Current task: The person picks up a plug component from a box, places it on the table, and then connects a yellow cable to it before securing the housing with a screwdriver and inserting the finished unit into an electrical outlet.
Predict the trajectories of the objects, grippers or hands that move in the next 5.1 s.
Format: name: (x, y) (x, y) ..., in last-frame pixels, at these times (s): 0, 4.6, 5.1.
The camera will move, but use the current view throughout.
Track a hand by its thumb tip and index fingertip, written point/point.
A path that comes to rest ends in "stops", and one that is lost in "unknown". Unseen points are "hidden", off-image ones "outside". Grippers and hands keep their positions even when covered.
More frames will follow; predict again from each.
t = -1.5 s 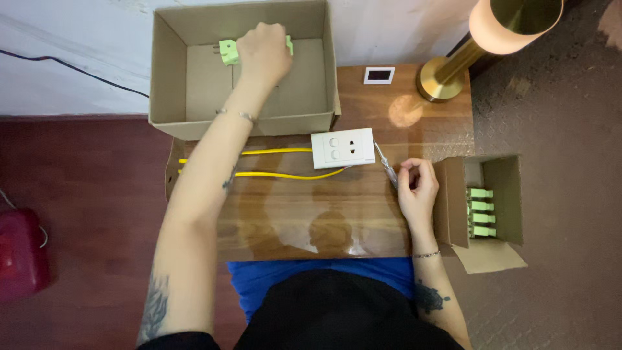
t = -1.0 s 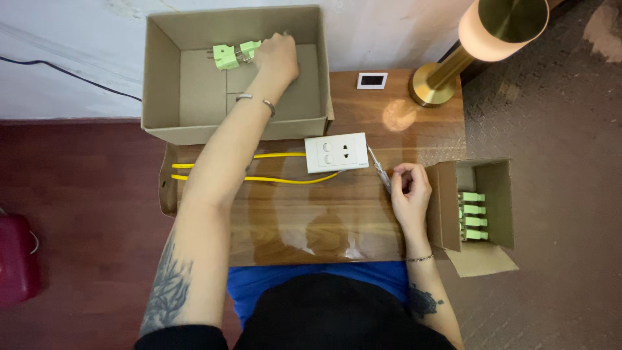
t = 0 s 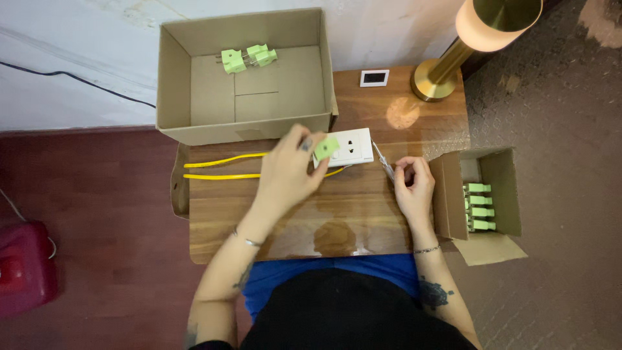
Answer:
green plug body: (327, 148) (342, 190) (343, 189)
left hand: (323, 164)/(323, 138) (348, 193)/(339, 186) (348, 192)/(339, 184)
right hand: (400, 169)/(399, 165) outside/(426, 343) unknown

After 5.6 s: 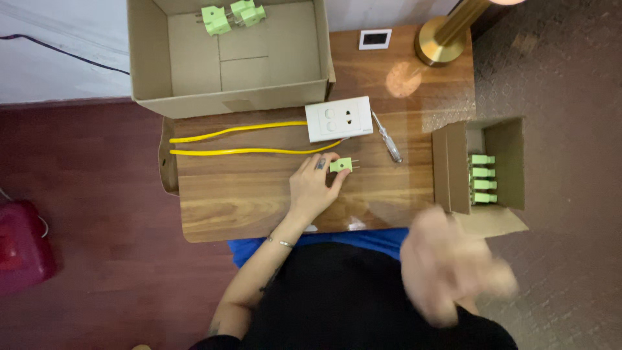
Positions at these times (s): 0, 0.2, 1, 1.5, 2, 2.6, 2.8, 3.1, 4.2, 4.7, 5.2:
clear-handled screwdriver: (387, 139) (387, 139) (392, 142) (393, 149) (362, 153) (358, 152) (354, 154) (353, 156) (349, 157) (357, 163) (353, 155)
right hand: (440, 282)/(455, 279) (393, 159)/(398, 148) (393, 151)/(402, 147) (385, 150)/(394, 146) (355, 152)/(365, 148) (347, 152)/(360, 148) (344, 156)/(355, 150) (345, 158)/(350, 152) (350, 159)/(339, 154) (339, 168)/(345, 161) (339, 170)/(346, 144)

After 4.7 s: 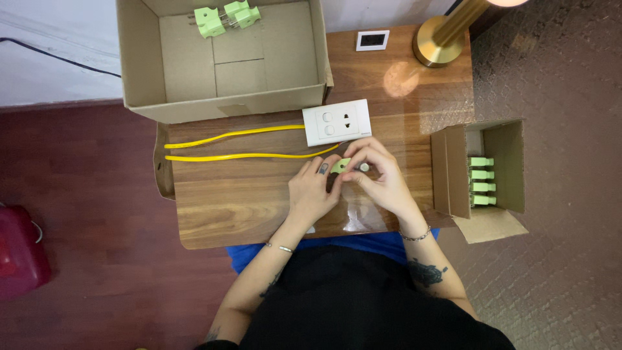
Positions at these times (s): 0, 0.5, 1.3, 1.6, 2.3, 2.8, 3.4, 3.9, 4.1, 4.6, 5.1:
clear-handled screwdriver: (358, 167) (353, 160) (355, 167) (353, 166) (355, 167) (349, 162) (348, 163) (353, 162) (353, 162) (354, 163) (394, 164)
right hand: (340, 173)/(346, 166) (340, 175)/(347, 148) (341, 176)/(350, 160) (343, 173)/(346, 162) (340, 175)/(352, 161) (351, 167)/(337, 155) (344, 167)/(339, 158) (339, 171)/(343, 156) (340, 167)/(346, 156) (342, 167)/(345, 156) (385, 163)/(391, 157)

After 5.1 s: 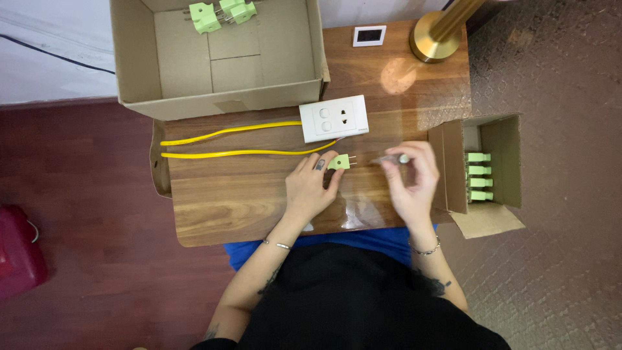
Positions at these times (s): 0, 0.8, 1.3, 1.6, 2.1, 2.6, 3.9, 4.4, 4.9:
green plug body: (339, 162) (340, 162) (340, 162) (341, 163) (340, 162) (339, 174) stops
green plug cover: hidden hidden hidden hidden hidden hidden (340, 172) (348, 157) (346, 158)
clear-handled screwdriver: (391, 158) (385, 131) stops
left hand: (342, 172)/(336, 156) (344, 172)/(336, 156) (343, 172)/(336, 155) (343, 174)/(336, 153) (338, 176)/(337, 157) (337, 187)/(336, 167) (337, 186)/(334, 166) (337, 187)/(334, 171) (337, 187)/(333, 172)
right hand: (382, 158)/(388, 152) (385, 144)/(392, 143) (364, 161)/(365, 159) (364, 160)/(361, 157) (363, 159)/(361, 155) (356, 167)/(354, 160) (345, 183)/(344, 166) (354, 167)/(353, 149) (357, 162)/(350, 151)

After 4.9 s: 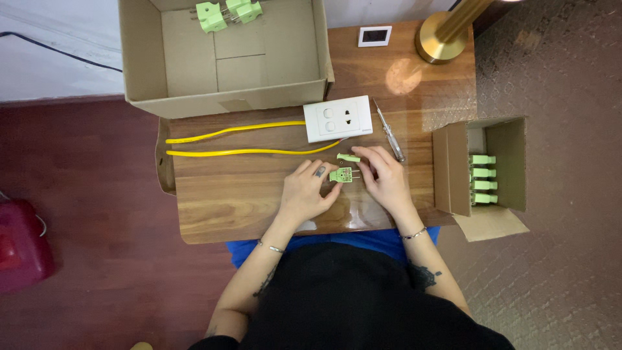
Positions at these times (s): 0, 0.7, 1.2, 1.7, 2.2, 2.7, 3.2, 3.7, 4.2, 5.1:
green plug cover: (349, 157) (347, 159) (358, 153) stops
right hand: (360, 162)/(352, 151) (359, 163)/(349, 157) (365, 158)/(360, 152) (364, 160)/(360, 153) (356, 170)/(355, 169) (357, 169)/(356, 168) (359, 168)/(359, 167) (365, 165)/(367, 165) (362, 168)/(364, 165) (358, 176)/(360, 174)

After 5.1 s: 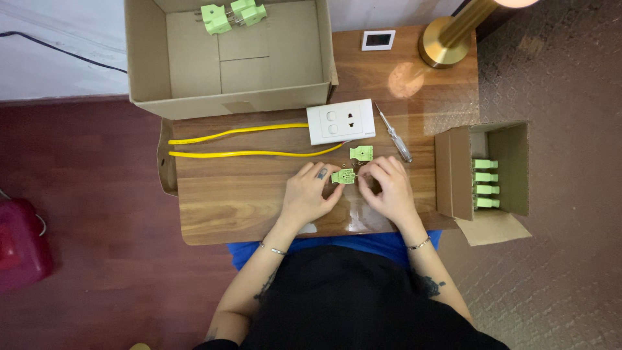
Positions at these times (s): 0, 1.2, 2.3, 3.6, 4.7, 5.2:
yellow cable with stripped end: (258, 153) (258, 153) (257, 152) (251, 167) stops
left hand: (342, 189)/(339, 173) (341, 189)/(339, 172) (322, 164)/(330, 150) (326, 181)/(328, 180) (325, 175)/(330, 175) (327, 176)/(331, 174)
right hand: (360, 179)/(362, 177) (355, 181)/(355, 170) stops

